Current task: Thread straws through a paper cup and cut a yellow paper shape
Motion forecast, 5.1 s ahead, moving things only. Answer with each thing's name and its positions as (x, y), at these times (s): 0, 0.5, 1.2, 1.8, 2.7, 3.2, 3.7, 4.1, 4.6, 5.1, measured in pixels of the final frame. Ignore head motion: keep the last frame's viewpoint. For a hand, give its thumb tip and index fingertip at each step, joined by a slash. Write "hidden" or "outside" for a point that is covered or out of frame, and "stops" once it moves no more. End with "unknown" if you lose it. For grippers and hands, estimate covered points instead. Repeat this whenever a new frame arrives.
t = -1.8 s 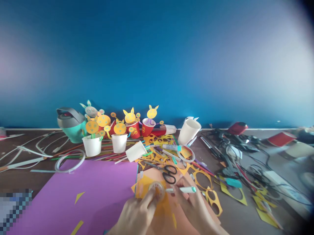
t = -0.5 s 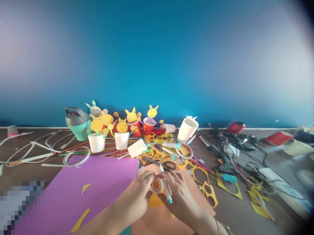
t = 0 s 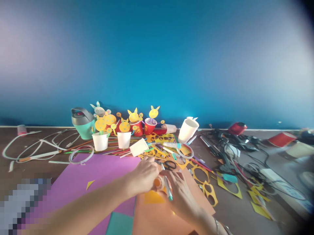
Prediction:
white pen with teal end: (167, 183) (160, 217) (140, 206) (141, 200) (165, 211) (177, 183) (172, 170) (176, 152) (166, 169) (165, 169)
small clear tape roll: (158, 183) (158, 185) (157, 186) (158, 186) (157, 187) (158, 185) (158, 185) (158, 183) (137, 166) (133, 164)
left hand: (159, 191)/(156, 179) (158, 184)/(157, 177) (158, 189)/(159, 178) (159, 185)/(160, 177) (159, 184)/(158, 176) (157, 186)/(158, 178) (158, 187)/(158, 178) (157, 190)/(157, 176) (137, 169)/(137, 157) (132, 169)/(134, 158)
right hand: (166, 188)/(159, 177) (165, 217)/(159, 225) (150, 201)/(140, 192) (149, 194)/(142, 195) (160, 209)/(157, 212) (169, 186)/(168, 192) (164, 176)/(168, 179) (173, 150)/(168, 150) (169, 182)/(162, 171) (169, 185)/(160, 171)

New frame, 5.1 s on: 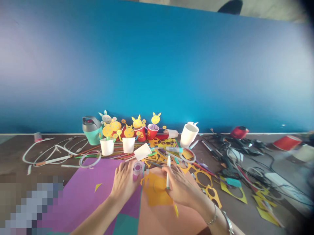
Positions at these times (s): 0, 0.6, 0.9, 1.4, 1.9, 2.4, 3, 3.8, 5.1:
white pen with teal end: (168, 172) (167, 174) (166, 175) (173, 168) (179, 165) (176, 167) (176, 167) (175, 167) (170, 170)
small clear tape roll: (138, 168) (138, 166) (138, 166) (138, 166) (138, 166) (138, 166) (138, 166) (137, 167) (150, 183)
small yellow paper sheet: (158, 189) (157, 183) (157, 182) (159, 177) (160, 169) (157, 170) (156, 171) (157, 174) (159, 181)
left hand: (137, 172)/(139, 162) (155, 200)/(157, 190) (154, 196)/(157, 189) (146, 183)/(152, 180) (145, 175)/(147, 176) (142, 170)/(143, 173) (143, 170)/(143, 178) (139, 166)/(140, 170) (152, 190)/(153, 173)
right hand: (173, 188)/(163, 174) (171, 185)/(160, 172) (168, 185)/(160, 171) (167, 174)/(167, 167) (170, 167)/(174, 160) (167, 170)/(170, 164) (166, 169)/(169, 164) (167, 170)/(169, 164) (174, 182)/(163, 170)

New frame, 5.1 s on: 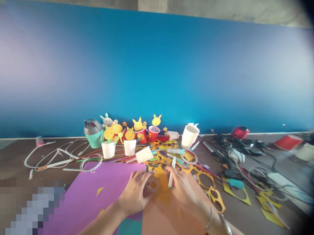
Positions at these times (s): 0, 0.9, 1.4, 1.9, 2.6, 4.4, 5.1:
white pen with teal end: (172, 172) (171, 174) (171, 174) (177, 172) (166, 187) (157, 173) (144, 182)
left hand: (155, 193)/(155, 176) (153, 195)/(157, 179) (152, 194)/(157, 179) (148, 193)/(157, 181) (152, 193)/(157, 181) (149, 196)/(154, 185) (151, 196)/(151, 181)
right hand: (176, 184)/(164, 172) (176, 183)/(163, 170) (176, 184)/(163, 170) (172, 173)/(166, 164) (161, 184)/(162, 190) (155, 175)/(158, 183) (144, 184)/(148, 184)

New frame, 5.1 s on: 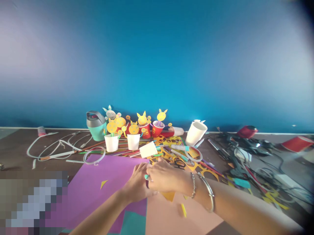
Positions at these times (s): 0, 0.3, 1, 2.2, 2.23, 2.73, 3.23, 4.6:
white pen with teal end: (148, 178) (150, 188) (166, 189) (163, 171) (163, 170) (178, 177) (177, 174) (181, 169)
small clear tape roll: hidden hidden (156, 182) (158, 182) (158, 182) (157, 182) (157, 183) (148, 166)
small yellow paper sheet: (168, 194) (168, 194) (168, 194) (168, 194) (168, 194) (165, 185) (163, 185) (161, 183)
left hand: (155, 190)/(155, 176) (154, 187)/(158, 177) (158, 192)/(158, 177) (156, 194)/(158, 175) (156, 193)/(158, 175) (157, 192)/(159, 176) (157, 192)/(158, 177) (148, 171)/(145, 161)
right hand: (149, 179)/(152, 180) (151, 185)/(151, 185) (164, 188)/(163, 190) (161, 170)/(165, 177) (162, 169)/(165, 177) (182, 184)/(170, 173) (179, 179)/(167, 169) (177, 183)/(174, 164)

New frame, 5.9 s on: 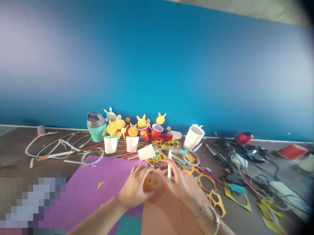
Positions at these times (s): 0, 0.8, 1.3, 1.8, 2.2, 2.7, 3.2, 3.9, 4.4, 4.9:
white pen with teal end: hidden (164, 173) (163, 173) (164, 173) (167, 172) (182, 163) (175, 184) (171, 186) (171, 186) (163, 172)
small clear tape roll: (155, 181) (158, 185) stops
left hand: (151, 189)/(155, 171) (147, 192)/(155, 169) (157, 195)/(160, 176) (156, 194)/(159, 176) (154, 193)/(158, 179) (156, 192)/(158, 181) (157, 189)/(158, 181) (158, 191)/(158, 181) (159, 193)/(158, 180) (155, 192)/(158, 180)

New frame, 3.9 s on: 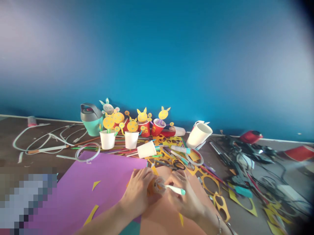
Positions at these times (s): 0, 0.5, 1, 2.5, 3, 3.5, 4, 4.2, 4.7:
white pen with teal end: (173, 189) (173, 189) (164, 173) (171, 196) (167, 200) (158, 184) (167, 172) (178, 170) (176, 164)
small clear tape roll: (159, 185) (159, 185) (160, 186) (159, 185) (158, 185) (159, 185) (160, 185) (160, 186) (141, 166)
left hand: (159, 193)/(158, 182) (159, 194)/(159, 181) (155, 193)/(159, 181) (155, 193)/(156, 184) (154, 192)/(155, 185) (151, 190)/(155, 186) (155, 194)/(158, 181) (156, 193)/(158, 181) (143, 169)/(145, 169)
right hand: (169, 188)/(169, 193) (169, 187)/(169, 192) (164, 176)/(167, 179) (171, 194)/(165, 195) (164, 202)/(161, 196) (158, 187)/(156, 184) (165, 167)/(167, 178) (173, 171)/(168, 173) (171, 175)/(169, 162)

